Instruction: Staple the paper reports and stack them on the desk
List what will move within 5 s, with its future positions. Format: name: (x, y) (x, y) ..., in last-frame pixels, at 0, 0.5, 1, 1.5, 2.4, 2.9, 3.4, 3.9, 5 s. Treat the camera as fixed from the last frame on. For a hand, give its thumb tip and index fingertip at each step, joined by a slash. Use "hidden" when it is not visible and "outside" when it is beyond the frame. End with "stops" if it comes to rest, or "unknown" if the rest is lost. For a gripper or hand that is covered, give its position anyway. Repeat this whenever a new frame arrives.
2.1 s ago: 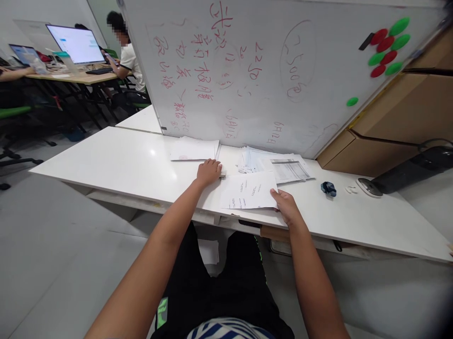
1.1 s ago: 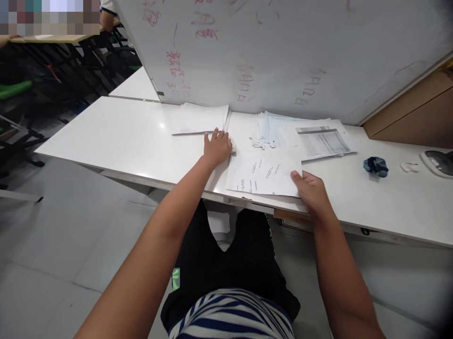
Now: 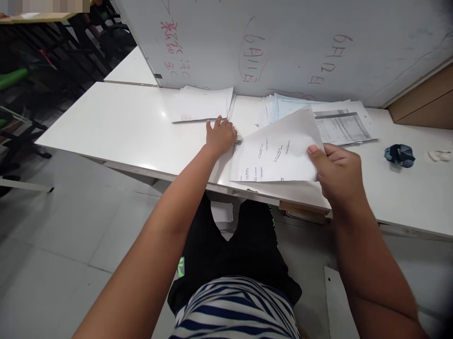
white report with scattered short text: (277, 151) (275, 146) (279, 152) (274, 160) (205, 102) stops
report with gray printed table: (341, 126) (341, 126) (341, 126) (341, 126) (341, 126) (341, 126) (341, 126) (340, 125) (318, 159)
beige stapler: (236, 139) (237, 140) (238, 141) (234, 137) (231, 136) (227, 143) stops
left hand: (234, 128)/(234, 126) (235, 128)/(235, 126) (234, 127)/(234, 126) (230, 120)/(232, 123) (237, 128)/(232, 133) (233, 125)/(231, 124) (226, 123)/(221, 112) (227, 122)/(222, 112) (266, 168)/(266, 147)
right hand: (309, 149)/(310, 162) (302, 138)/(308, 159) (308, 147)/(310, 165) (305, 159)/(298, 164) (220, 93)/(226, 97) (296, 125)/(308, 112) (301, 142)/(313, 134) (312, 138)/(311, 136) (302, 185)/(312, 163)

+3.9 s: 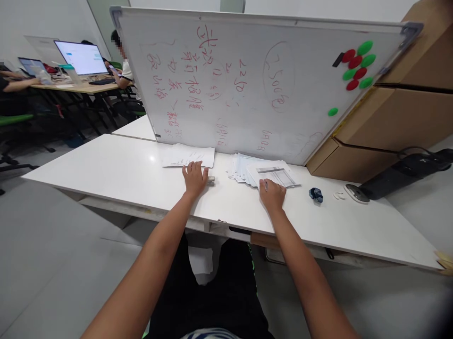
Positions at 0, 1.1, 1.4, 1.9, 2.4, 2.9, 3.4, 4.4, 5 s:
report with gray printed table: (277, 175) (259, 194) (223, 227) (224, 230) (227, 227) (228, 223) (229, 222) (230, 221) (230, 228)
left hand: (206, 169)/(203, 163) (227, 199)/(229, 186) (207, 228)/(211, 224) (205, 218)/(203, 210) (243, 258)/(245, 238) (243, 253)/(244, 240) (244, 254)/(245, 239) (192, 198)/(190, 204) (230, 220)/(225, 225)
right hand: (262, 182)/(263, 181) (253, 212)/(256, 196) (225, 265)/(224, 246) (245, 253)/(238, 257) (246, 248)/(242, 255) (252, 252)/(243, 251) (252, 253)/(246, 243) (255, 252)/(248, 254) (253, 252)/(246, 254)

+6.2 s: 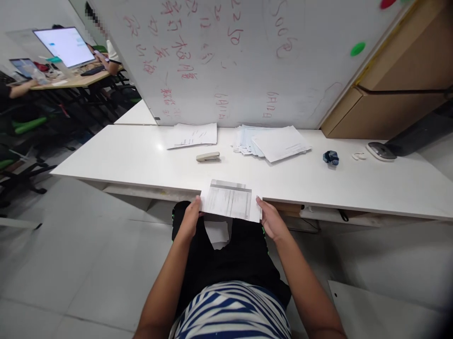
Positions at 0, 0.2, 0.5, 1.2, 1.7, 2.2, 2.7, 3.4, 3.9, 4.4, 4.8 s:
report with gray printed table: (230, 201) (232, 200) (235, 192) (238, 181) (255, 196) (245, 199) (243, 198) (243, 201) (243, 200) (246, 199) (247, 198)
beige stapler: (208, 157) (208, 157) (208, 157) (208, 157) (214, 160) (217, 174) (219, 171) stops
left hand: (199, 198)/(206, 200) (212, 203)/(215, 203) (215, 197)/(218, 191) (221, 182)/(221, 183) (215, 156)/(213, 159) (219, 163)/(217, 170) (220, 155)/(221, 157) (221, 158)/(222, 159) stops
right hand: (256, 200)/(248, 200) (252, 204)/(249, 200) (258, 202)/(256, 201) (256, 188)/(254, 187) (271, 208)/(270, 205) (262, 209)/(260, 208) (259, 207)/(258, 206) (260, 208)/(258, 207) (260, 208)/(258, 208) (262, 203)/(262, 205) (264, 202)/(263, 203)

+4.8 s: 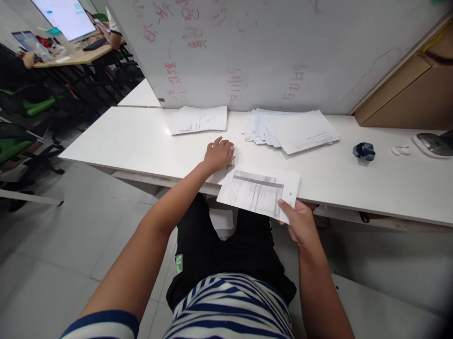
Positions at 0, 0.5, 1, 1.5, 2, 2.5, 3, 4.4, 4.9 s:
report with gray printed table: (258, 191) (259, 191) (270, 201) (270, 197) (211, 110) (198, 119) stops
mostly blank white report: (303, 132) (303, 132) (303, 132) (303, 132) (303, 132) (303, 132) (303, 132) (305, 128) (266, 199)
beige stapler: (231, 161) (229, 160) (228, 161) (227, 158) (225, 163) (222, 158) stops
left hand: (232, 147)/(234, 145) (231, 142)/(232, 141) (230, 143)/(232, 143) (231, 143)/(231, 143) (230, 145)/(230, 146) (224, 141)/(224, 146) (227, 144)/(232, 147) (223, 141)/(228, 148) (238, 190)/(244, 188)
right hand: (278, 198)/(276, 197) (278, 201)/(276, 201) (289, 212)/(289, 205) (290, 213)/(290, 205) (223, 110)/(225, 112) (249, 123)/(252, 123) (282, 140)/(292, 136) (299, 137)/(294, 138) (249, 224)/(246, 214)

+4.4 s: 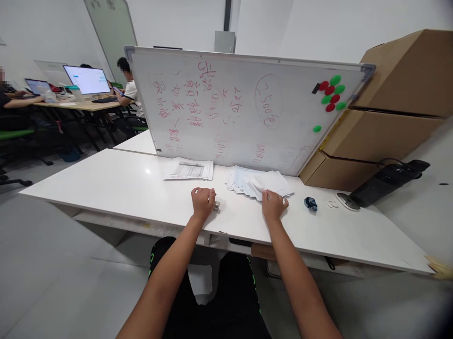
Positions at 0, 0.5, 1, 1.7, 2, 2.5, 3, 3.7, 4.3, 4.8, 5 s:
mostly blank white report: (270, 185) (247, 244) (240, 239) (248, 221) (240, 226) (254, 238) (253, 229) (249, 230) stops
left hand: (212, 190)/(215, 196) (224, 233)/(229, 232) (222, 233)/(229, 232) (226, 215)/(226, 208) (220, 217)/(220, 212) (245, 224)/(242, 208) (264, 252)/(261, 240) (265, 266)/(268, 251) (262, 261)/(264, 253) (270, 273)/(266, 255) (270, 262)/(268, 260)
right hand: (267, 191)/(264, 191) (233, 273)/(230, 261) (261, 252)/(266, 237) (265, 226)/(265, 226) (265, 239)/(260, 240) (271, 261)/(265, 259) (270, 259)/(265, 257) (269, 263)/(263, 266) (275, 265)/(266, 265) (270, 263)/(265, 267) (271, 262)/(265, 263)

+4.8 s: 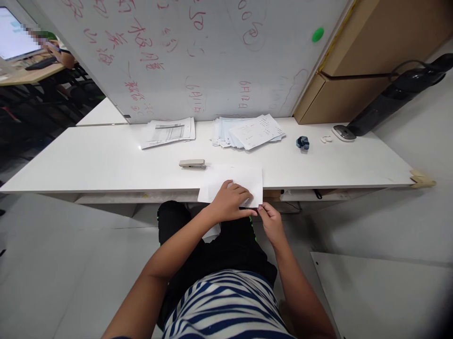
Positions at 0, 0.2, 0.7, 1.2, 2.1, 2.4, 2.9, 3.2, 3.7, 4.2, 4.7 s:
mostly blank white report: (234, 179) (235, 179) (226, 181) (235, 188) (226, 188) (227, 190) (227, 191) (227, 191) (227, 190) (236, 191) (232, 190)
beige stapler: (193, 164) (193, 164) (193, 164) (193, 164) (203, 165) stops
left hand: (257, 214)/(254, 200) (256, 205)/(255, 204) (171, 154)/(176, 157) (218, 180)/(219, 175) (194, 157)/(198, 157) (195, 159)/(200, 160) (197, 161)/(202, 161) (196, 159)/(202, 158) (198, 160)/(200, 151) (194, 157)/(197, 154) (194, 158)/(198, 157)
right hand: (258, 206)/(255, 210) (259, 205)/(254, 207) (260, 209)/(255, 209) (256, 192)/(249, 195) (243, 197)/(243, 196) (243, 198)/(243, 196) (243, 198)/(243, 196) (243, 199)/(243, 198) (242, 198)/(242, 197) (252, 202)/(252, 196) (249, 198)/(250, 191)

